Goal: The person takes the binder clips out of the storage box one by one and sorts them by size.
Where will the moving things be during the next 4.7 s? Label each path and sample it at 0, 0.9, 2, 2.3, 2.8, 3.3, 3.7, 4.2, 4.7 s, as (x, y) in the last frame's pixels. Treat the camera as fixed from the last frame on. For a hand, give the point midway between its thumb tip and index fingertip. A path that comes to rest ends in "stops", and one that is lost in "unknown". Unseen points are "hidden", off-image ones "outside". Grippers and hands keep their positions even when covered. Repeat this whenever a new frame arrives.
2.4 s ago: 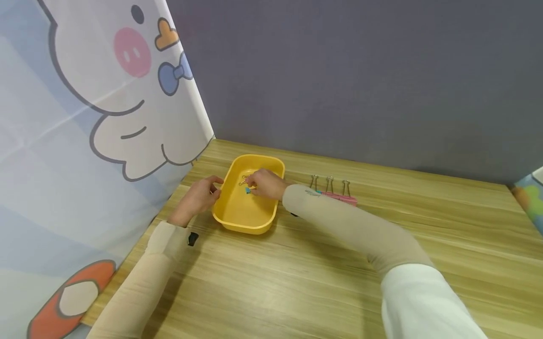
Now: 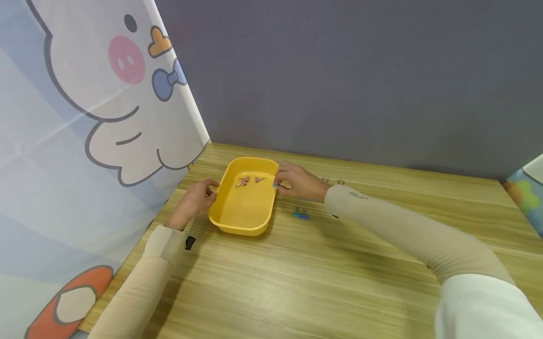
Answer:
small blue binder clip: (276, 186) (315, 215) stops
right hand: (276, 189) (318, 220) (304, 203) (294, 194) (279, 185) (260, 181) (252, 178) stops

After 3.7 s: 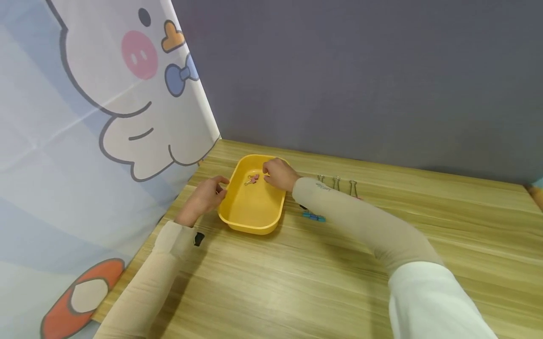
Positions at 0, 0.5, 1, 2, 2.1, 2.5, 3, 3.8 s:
small pink binder clip: hidden hidden hidden (272, 169) (274, 170) (287, 174) (315, 187) (336, 214)
right hand: (262, 176) (263, 178) (264, 177) (266, 171) (269, 172) (285, 178) (315, 196) (334, 221)

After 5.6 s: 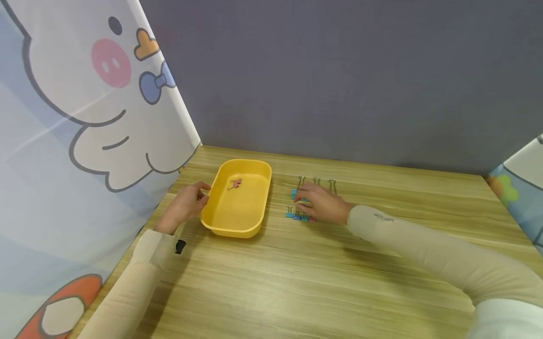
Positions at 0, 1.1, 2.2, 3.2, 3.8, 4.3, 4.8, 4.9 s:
small pink binder clip: (235, 186) (235, 186) hidden hidden (241, 180) (266, 174) (295, 181) (299, 186)
right hand: (294, 208) (253, 187) (236, 184) (234, 193) (238, 182) (264, 178) (293, 184) (299, 187)

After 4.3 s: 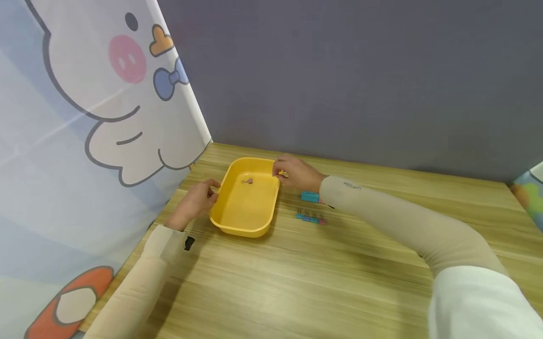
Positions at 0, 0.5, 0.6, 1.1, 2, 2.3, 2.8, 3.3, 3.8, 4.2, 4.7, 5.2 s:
small pink binder clip: (277, 174) (305, 183) (310, 188) (336, 203) (331, 222) (330, 223) (330, 223) (330, 223) (330, 223) (330, 223) hidden hidden
right hand: (274, 179) (303, 186) (309, 189) (334, 208) (332, 232) (332, 228) (309, 208) (282, 196) (264, 190) (256, 183) (248, 183) (246, 183)

